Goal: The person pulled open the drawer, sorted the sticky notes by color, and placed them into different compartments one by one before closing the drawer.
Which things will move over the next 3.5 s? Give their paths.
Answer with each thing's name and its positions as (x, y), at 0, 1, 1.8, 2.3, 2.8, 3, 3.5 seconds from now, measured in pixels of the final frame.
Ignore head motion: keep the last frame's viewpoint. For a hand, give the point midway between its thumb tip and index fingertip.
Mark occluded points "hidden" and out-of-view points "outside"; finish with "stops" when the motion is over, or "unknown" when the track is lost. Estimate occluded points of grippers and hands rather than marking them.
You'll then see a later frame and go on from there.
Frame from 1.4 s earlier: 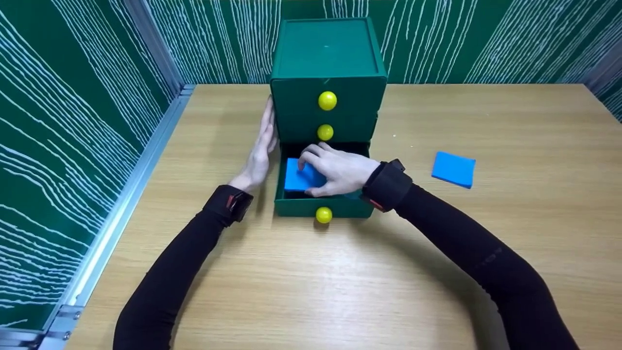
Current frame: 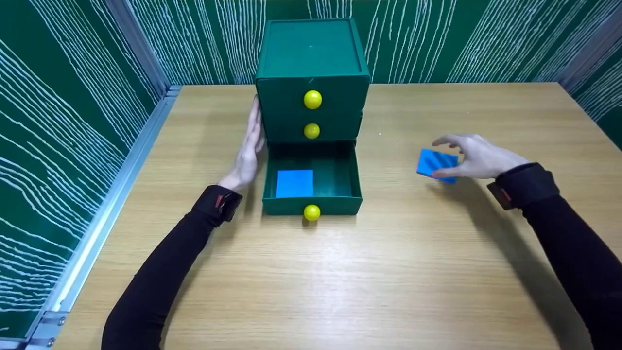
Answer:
blue sticky note pad: (438, 165) (403, 156) (323, 169) (322, 179) stops
green drawer with yellow knob: (312, 188) (312, 188) (312, 188) (312, 188) (312, 188) (312, 188) (313, 170)
right hand: (444, 159) (420, 158) (342, 171) (345, 171) (336, 242) (340, 241) (333, 215)

